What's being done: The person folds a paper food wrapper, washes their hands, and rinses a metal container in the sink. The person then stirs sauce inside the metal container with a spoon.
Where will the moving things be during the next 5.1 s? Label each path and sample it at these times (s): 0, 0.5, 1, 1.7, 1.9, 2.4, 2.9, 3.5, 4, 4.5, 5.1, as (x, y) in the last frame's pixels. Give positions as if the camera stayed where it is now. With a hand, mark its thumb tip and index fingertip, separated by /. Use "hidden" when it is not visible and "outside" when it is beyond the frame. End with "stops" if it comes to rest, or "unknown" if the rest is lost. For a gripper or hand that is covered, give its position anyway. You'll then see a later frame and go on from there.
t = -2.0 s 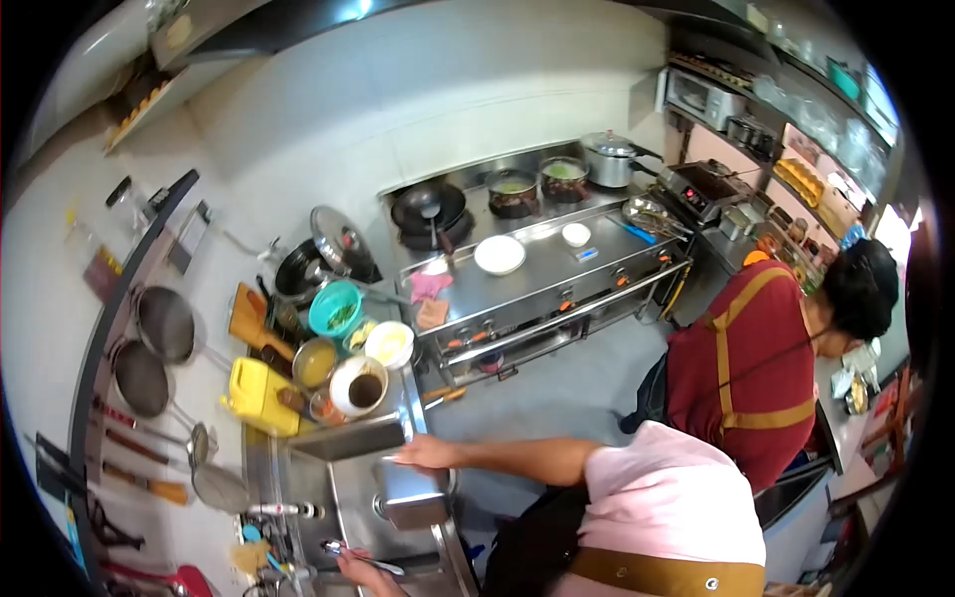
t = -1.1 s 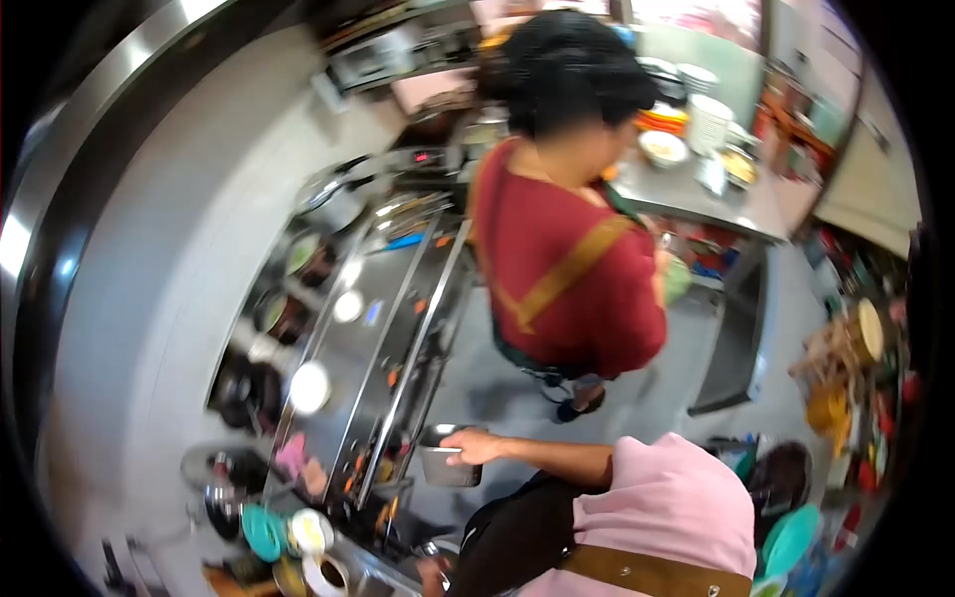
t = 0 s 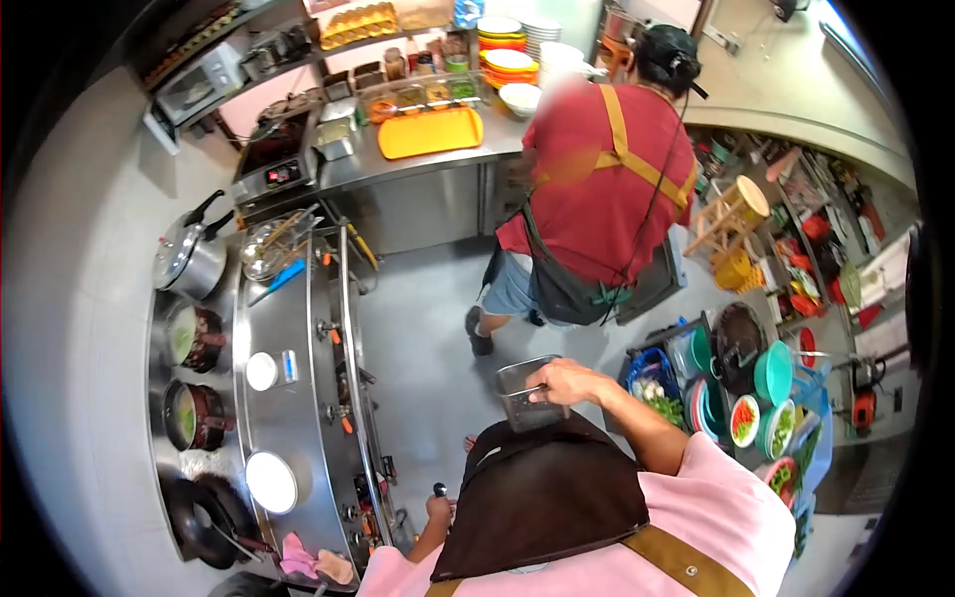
rectangular metal container: (531, 393) (621, 391) (704, 375) (728, 384) (732, 385) (735, 382) (733, 382) (733, 369) stops
metal spoon: (440, 494) (434, 438) (472, 456) hidden hidden hidden hidden hidden hidden hidden hidden
left hand: (443, 491)/(444, 491) (438, 435)/(441, 444) (481, 456)/(468, 467) (515, 450)/(514, 457) (525, 444)/(524, 451) (543, 429)/(541, 436) (545, 432)/(543, 438) (537, 443)/(535, 449) stops
right hand: (534, 400)/(533, 394) (624, 388)/(625, 382) (709, 376)/(705, 372) (730, 385)/(726, 381) (733, 385)/(728, 380) (737, 385)/(731, 380) (734, 385)/(727, 379) (735, 373)/(731, 369) (729, 374)/(724, 370) stops

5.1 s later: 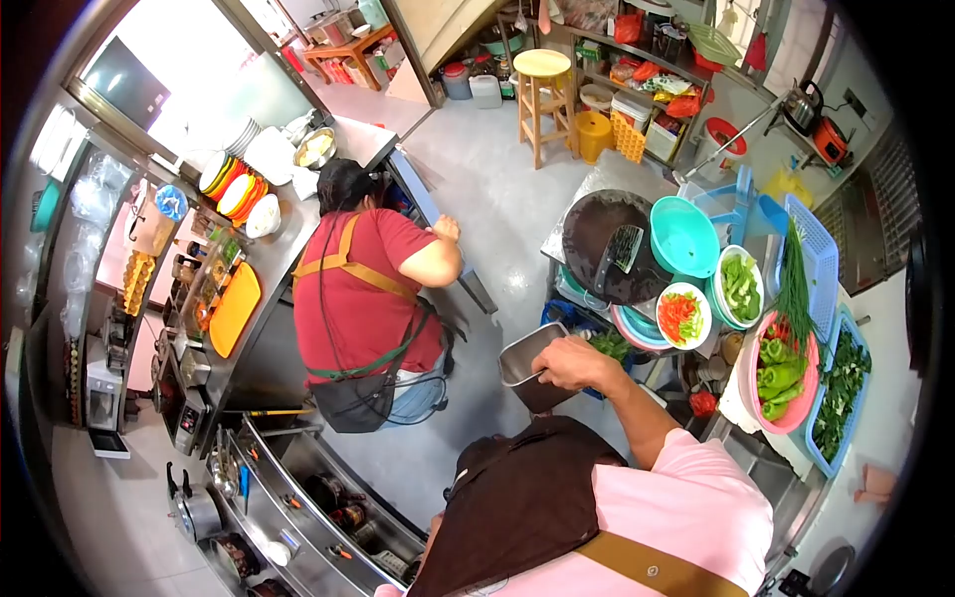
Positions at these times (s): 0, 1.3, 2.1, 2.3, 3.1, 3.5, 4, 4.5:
rectangular metal container: (537, 369) (515, 343) (447, 214) (435, 193) (365, 118) (346, 130) stops
metal spoon: hidden hidden (406, 398) (403, 381) hidden hidden (380, 227) (380, 208)
left hand: (453, 507)/(456, 510) (455, 495)/(458, 498) (415, 410)/(413, 413) (416, 391)/(417, 398) (410, 271)/(413, 275) (420, 266)/(424, 266) (396, 242)/(399, 237) (397, 219)/(400, 220)
right hand: (543, 381)/(542, 373) (524, 346)/(521, 341) (447, 207)/(448, 206) (435, 187)/(435, 187) (373, 118)/(374, 118) (360, 130)/(358, 132) (290, 154)/(294, 154) (287, 165)/(295, 165)

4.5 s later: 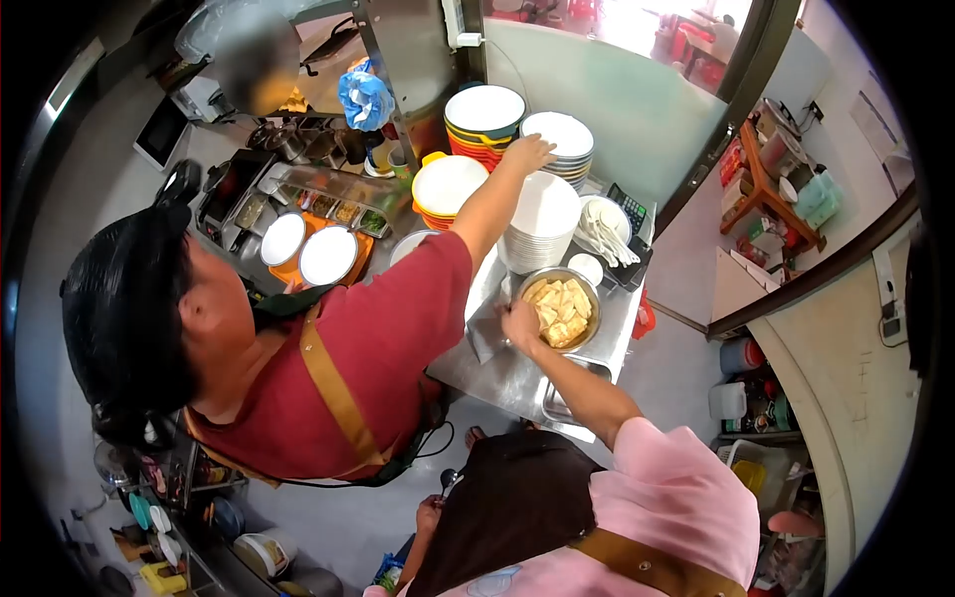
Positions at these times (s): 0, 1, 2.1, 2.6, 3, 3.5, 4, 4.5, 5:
rectangular metal container: (576, 391) (576, 391) (468, 361) stops
metal spoon: (445, 487) (540, 402) (465, 373) stops
white translucent food pouch: (491, 324) (610, 336) (589, 378) (561, 397) (579, 411) (565, 410) (555, 433) (557, 511) (543, 552)
left hand: (440, 499)/(443, 499) (522, 423)/(522, 403) (440, 363)/(430, 360) (552, 381)/(553, 366) (591, 387)/(590, 384) (561, 386)/(563, 386) (534, 451)/(533, 454) (522, 558)/(524, 554) outside
right hand: (497, 304)/(506, 312) (627, 332)/(620, 331) (610, 387)/(621, 390) (592, 387)/(600, 386) (604, 394)/(606, 385) (586, 390)/(590, 389) (548, 468)/(563, 469) (552, 560)/(559, 552) (568, 581)/(566, 573)

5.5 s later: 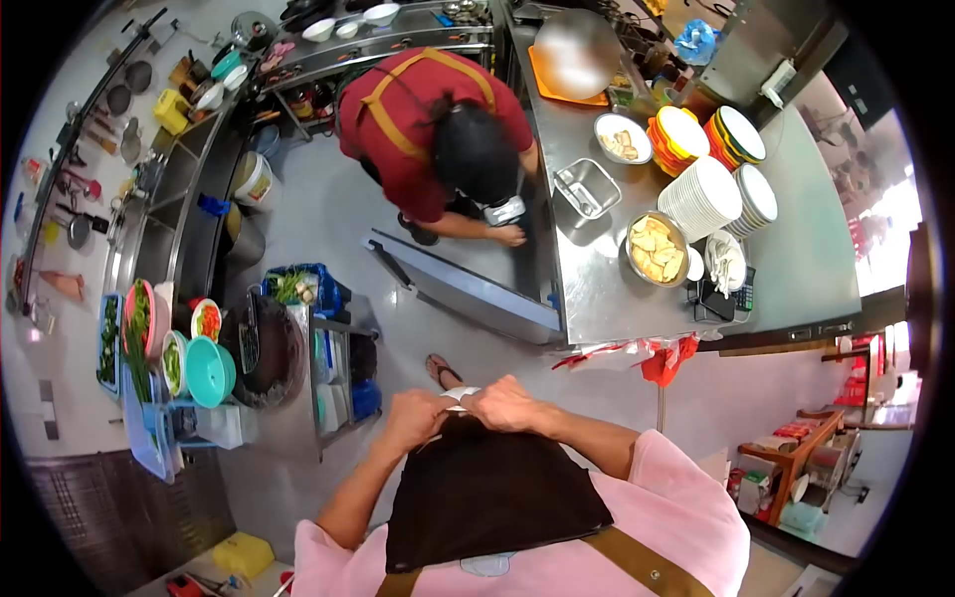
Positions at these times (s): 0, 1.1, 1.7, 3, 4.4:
white translucent food pouch: (460, 398) (302, 407) (296, 384) (276, 394) (294, 369)
left hand: (445, 410)/(453, 405) (281, 390)/(295, 385) (291, 376)/(292, 373) (258, 392)/(268, 402) (285, 380)/(299, 385)
right hand: (474, 407)/(474, 406) (299, 406)/(323, 403) (295, 386)/(307, 374) (286, 391)/(300, 379) (276, 353)/(279, 344)

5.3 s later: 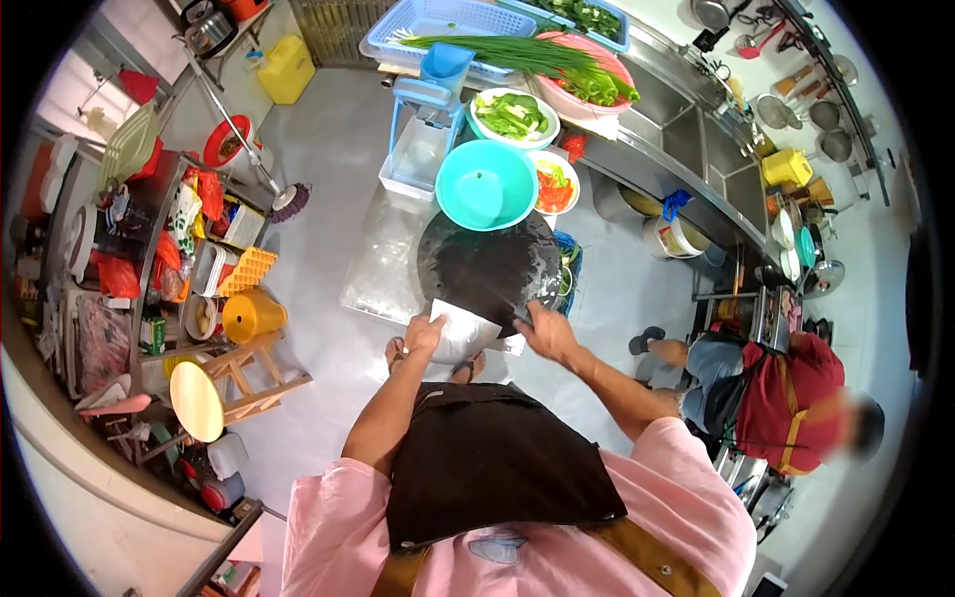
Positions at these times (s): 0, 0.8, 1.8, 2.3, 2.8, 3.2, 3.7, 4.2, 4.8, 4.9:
cleaver with dark handle: (497, 306) (469, 322) (466, 321) (473, 323) (482, 332) (487, 335) (498, 341) (506, 344) (516, 345) (509, 340)
right hand: (523, 322)/(534, 311) (489, 345)/(501, 336) (486, 346)/(499, 337) (496, 350)/(508, 341) (506, 357)/(519, 348) (515, 362)/(526, 353) (534, 372)/(544, 363) (551, 375)/(561, 366) (544, 372)/(560, 363) (533, 357)/(549, 349)

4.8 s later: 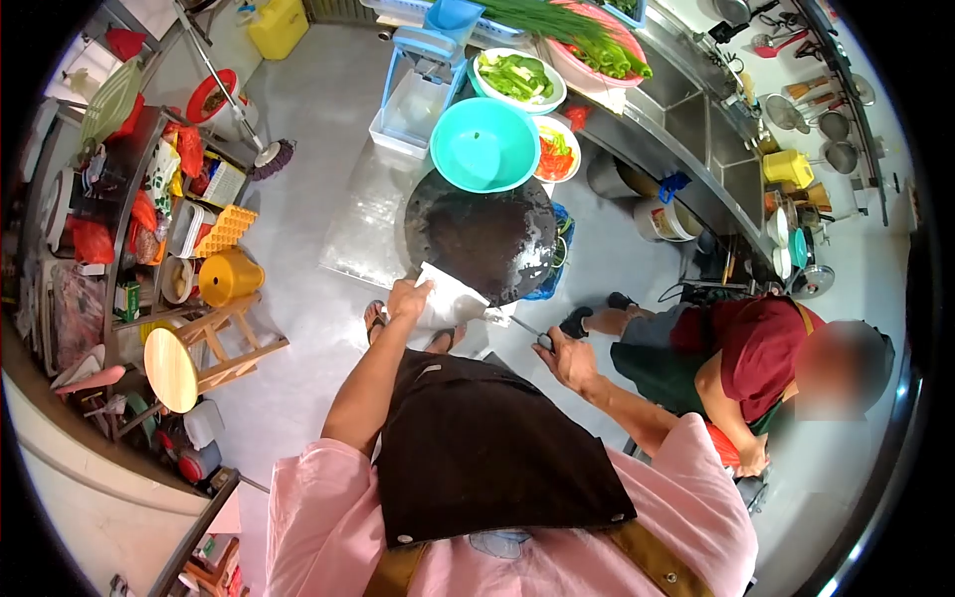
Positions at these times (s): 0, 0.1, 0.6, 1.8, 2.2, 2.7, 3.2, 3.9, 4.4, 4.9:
white translucent food pouch: (449, 298) (450, 299) (453, 304) (470, 322) (471, 321) (481, 321) (492, 325) (451, 311) (401, 303) (392, 257)
cleaver with dark handle: (506, 316) (499, 311) (482, 249) stops
thin white wrapper strip: hidden hidden hidden (461, 294) (476, 292) (501, 311) (536, 317) (599, 261) (579, 239) hidden
left hand: (432, 283)/(419, 288) (432, 284)/(421, 289) (440, 294)/(425, 298) (453, 306)/(451, 310) (444, 305)/(447, 306) (455, 300)/(458, 301) (471, 298)/(472, 298) (426, 291)/(428, 296) (365, 289)/(370, 286) (369, 237)/(376, 239)
right hand: (536, 347)/(553, 339) (525, 331)/(542, 324) (474, 292)/(479, 276) (466, 295)/(468, 296) (471, 276)/(474, 287) (522, 288)/(516, 299) (554, 297)/(552, 310) (604, 244)/(600, 246) (593, 234)/(594, 238) (556, 303)/(557, 294)

